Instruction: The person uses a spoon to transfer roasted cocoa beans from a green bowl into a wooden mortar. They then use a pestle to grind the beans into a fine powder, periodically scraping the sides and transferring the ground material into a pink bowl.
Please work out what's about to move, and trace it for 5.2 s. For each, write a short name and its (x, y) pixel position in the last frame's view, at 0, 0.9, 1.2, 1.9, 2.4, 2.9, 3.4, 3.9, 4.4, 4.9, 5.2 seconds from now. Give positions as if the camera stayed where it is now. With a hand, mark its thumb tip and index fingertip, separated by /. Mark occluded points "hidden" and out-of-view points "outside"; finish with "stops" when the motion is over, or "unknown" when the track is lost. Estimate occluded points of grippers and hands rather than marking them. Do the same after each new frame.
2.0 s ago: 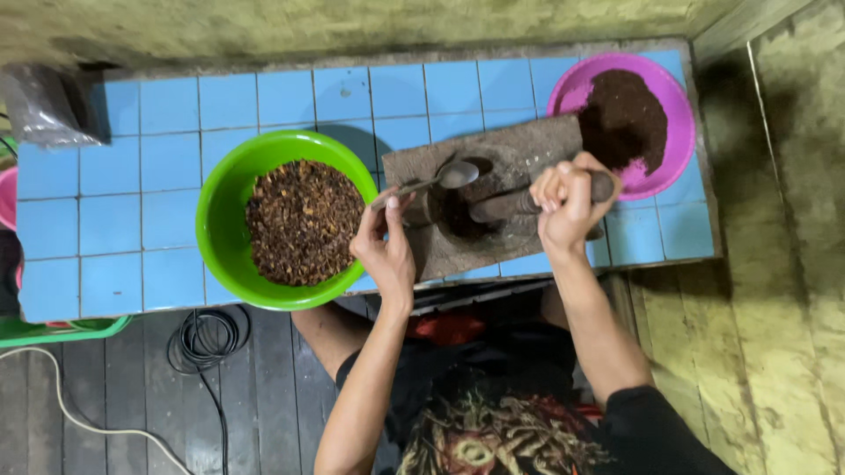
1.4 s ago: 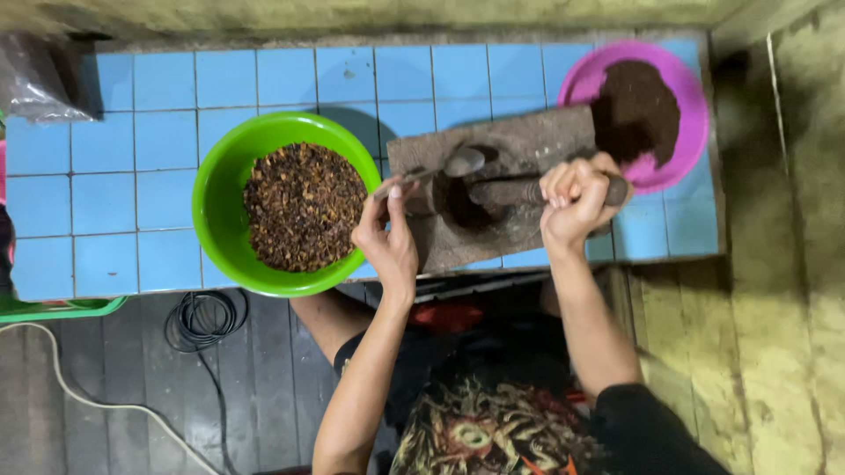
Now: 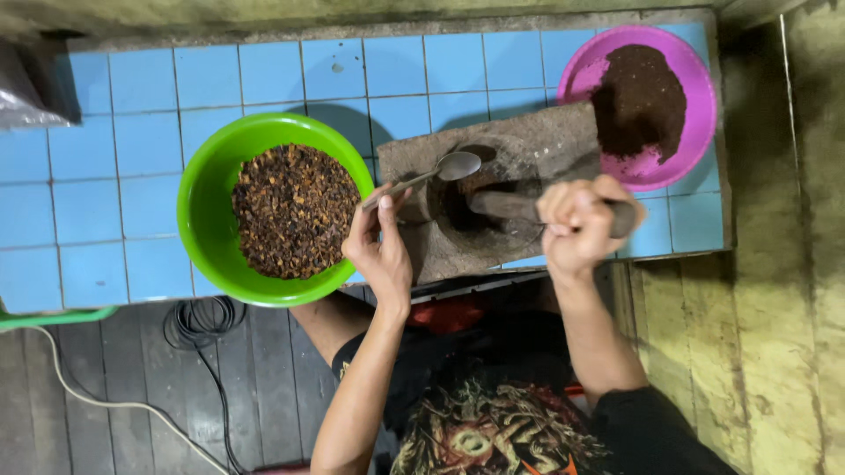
wooden pestle: (541, 210) (589, 194) (523, 201) (527, 188) (562, 161) (559, 154) (529, 154) (528, 169) (595, 200) (585, 200) (579, 202)
metal spoon: (425, 177) (426, 178) (424, 180) (422, 180) (424, 178) (420, 180) (421, 182) (426, 176) (426, 181) (437, 199) (428, 198)
left hand: (385, 200)/(391, 186) (385, 200)/(393, 190) (382, 200)/(389, 188) (384, 202)/(391, 188) (383, 199)/(392, 189) (382, 200)/(391, 189) (382, 202)/(392, 193) (383, 200)/(389, 186) (387, 200)/(392, 186) (421, 195)/(422, 187) (439, 209)/(407, 179)
right hand: (576, 197)/(579, 227) (689, 176)/(671, 206) (539, 176)/(544, 207) (549, 149)/(553, 185) (612, 104)/(602, 137) (601, 94)/(599, 127) (554, 91)/(557, 126) (543, 118)/(548, 152) (690, 170)/(674, 203) (690, 187)/(674, 213) (680, 184)/(661, 211)

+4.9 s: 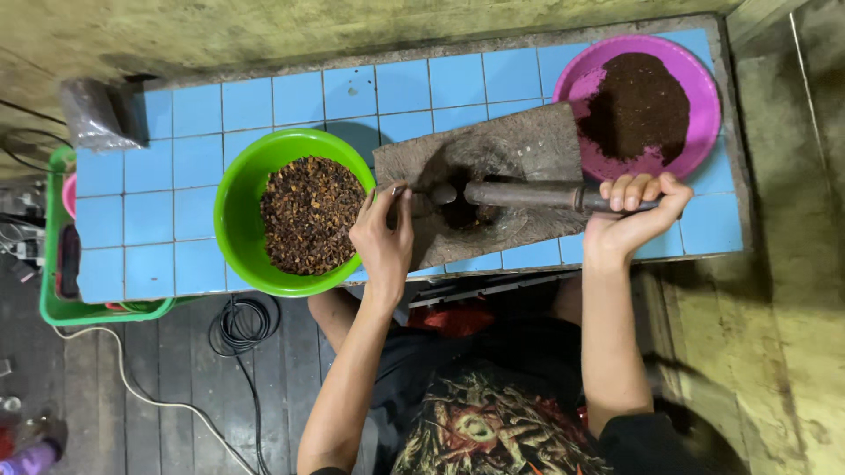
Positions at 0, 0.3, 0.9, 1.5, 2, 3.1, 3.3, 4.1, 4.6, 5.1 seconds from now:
wooden pestle: (565, 195) (558, 197) (450, 196) (416, 226) (425, 229) (381, 208) (378, 205) (381, 202) stops
metal spoon: (420, 194) (409, 192) hidden hidden (471, 165) (507, 204) (498, 217) (496, 202) (489, 213) (508, 180)
left hand: (406, 191)/(406, 184) (420, 202)/(390, 175) (417, 252)/(411, 162) (408, 227)/(408, 209) (391, 201)/(416, 239) (273, 212)/(310, 233) (268, 207)/(306, 228) (277, 221)/(313, 235) stops
right hand: (664, 178)/(651, 204) (652, 175)/(637, 203) (448, 188)/(427, 181) (426, 203)/(409, 203) (454, 162)/(449, 163) (516, 209)/(511, 208) (493, 231)/(488, 230) (502, 212)/(490, 208) (504, 225)/(485, 224) (528, 178)/(522, 181)

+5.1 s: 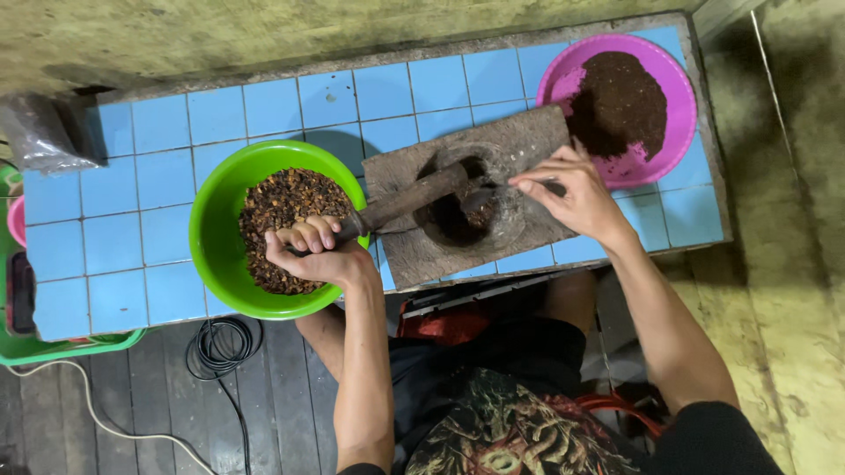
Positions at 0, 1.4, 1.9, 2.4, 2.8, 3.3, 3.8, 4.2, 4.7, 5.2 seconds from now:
metal spoon: (502, 186) (505, 215) (510, 208) (512, 224) (481, 206) (495, 212) (504, 212) (490, 239) (515, 221) (520, 235)
left hand: (267, 238)/(303, 252) (276, 211)/(307, 232) (278, 211)/(308, 232) (283, 209)/(309, 232) (283, 209)/(310, 231) (283, 212)/(310, 232) (284, 214)/(311, 236) (285, 217)/(313, 240) (290, 227)/(315, 247) (287, 225)/(313, 243)
right hand: (522, 183)/(516, 186) (513, 228)/(505, 228) (523, 215)/(514, 213) (522, 226)/(513, 228) (484, 225)/(473, 225) (502, 222)/(483, 225) (511, 221)/(503, 219) (500, 250)/(489, 245) (518, 228)/(513, 228) (533, 237)/(524, 237)

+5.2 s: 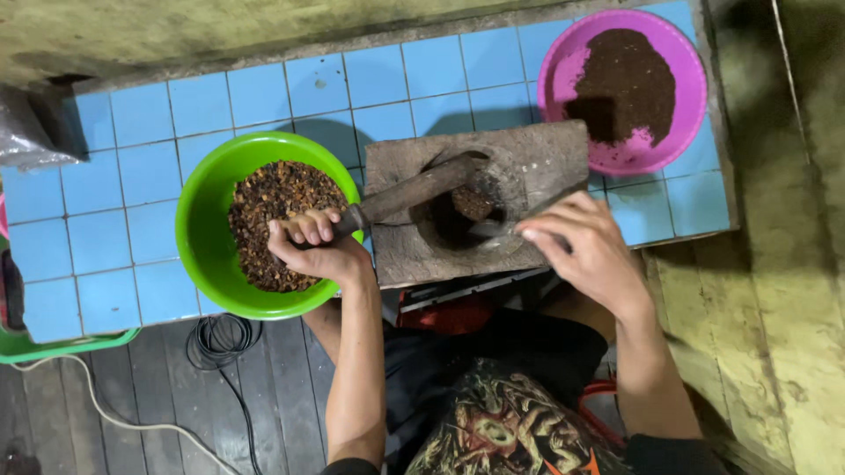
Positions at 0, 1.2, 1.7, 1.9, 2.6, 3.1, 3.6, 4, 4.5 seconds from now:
wooden pestle: (378, 207) (381, 206) (380, 203) (379, 207) (379, 207) (380, 205) (379, 206) (379, 207) (415, 212)
metal spoon: (518, 231) (500, 194) (491, 195) (506, 196) (501, 186) (495, 220) (512, 227) (561, 184) (596, 159)
left hand: (273, 226)/(301, 244) (272, 222)/(301, 241) (273, 221)/(300, 240) (269, 224)/(300, 242) (270, 224)/(301, 242) (272, 221)/(300, 242) (271, 223)/(302, 242) (262, 216)/(295, 239) (361, 180)/(378, 226)
right hand: (531, 234)/(522, 233) (508, 213)/(493, 204) (497, 207)/(483, 207) (519, 208)/(500, 205) (507, 201)/(496, 196) (504, 232)/(497, 231) (519, 231)/(513, 230) (590, 188)/(585, 182) (647, 185)/(630, 171)

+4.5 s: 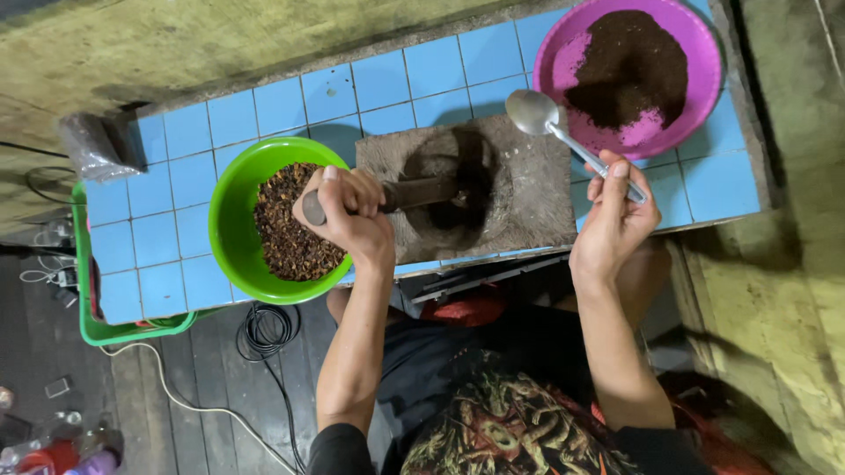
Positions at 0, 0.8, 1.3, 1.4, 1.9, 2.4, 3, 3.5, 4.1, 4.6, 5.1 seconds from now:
wooden pestle: (383, 198) (399, 192) (416, 198) (411, 198) (415, 208) (419, 205) (414, 211) (423, 208) (422, 211) (433, 209) (415, 221)
metal spoon: (570, 142) (542, 143) (532, 156) (536, 155) (529, 160) stops
left hand: (330, 171)/(350, 212) (352, 167)/(372, 211) (394, 167)/(406, 205) (380, 169)/(393, 210) (387, 177)/(399, 217) (381, 183)/(398, 224) (372, 190)/(385, 238) (403, 183)/(423, 218) (402, 185)/(417, 225) (424, 186)/(434, 223) (376, 211)/(392, 253)
right hand: (621, 165)/(606, 153) (591, 176)/(569, 169) (581, 193)/(559, 183) (581, 193)/(560, 182) (575, 193)/(555, 184) (576, 193)/(556, 185) (578, 195)/(560, 186) (579, 197)/(561, 189) (578, 196)/(560, 189) (577, 200)/(559, 190) (571, 199)/(553, 190)

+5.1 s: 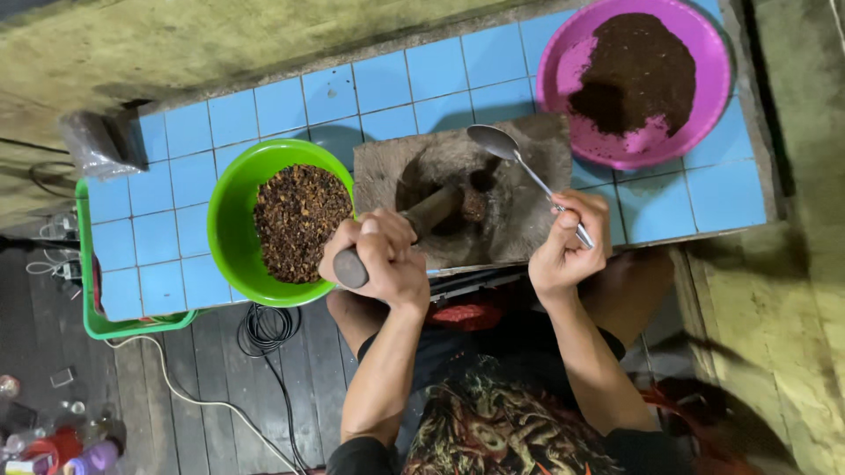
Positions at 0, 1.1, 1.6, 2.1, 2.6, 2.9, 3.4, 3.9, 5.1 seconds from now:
wooden pestle: (409, 230) (420, 218) (422, 213) (418, 228) (438, 223) (406, 231) (420, 212) (431, 212) (415, 220)
left hand: (370, 219)/(386, 262) (402, 194)/(412, 234) (414, 203)/(432, 212) (399, 206)/(411, 251) (441, 206)/(449, 243) (382, 224)/(399, 267) (413, 181)/(423, 219) (421, 182)/(427, 223) (396, 203)/(403, 247)

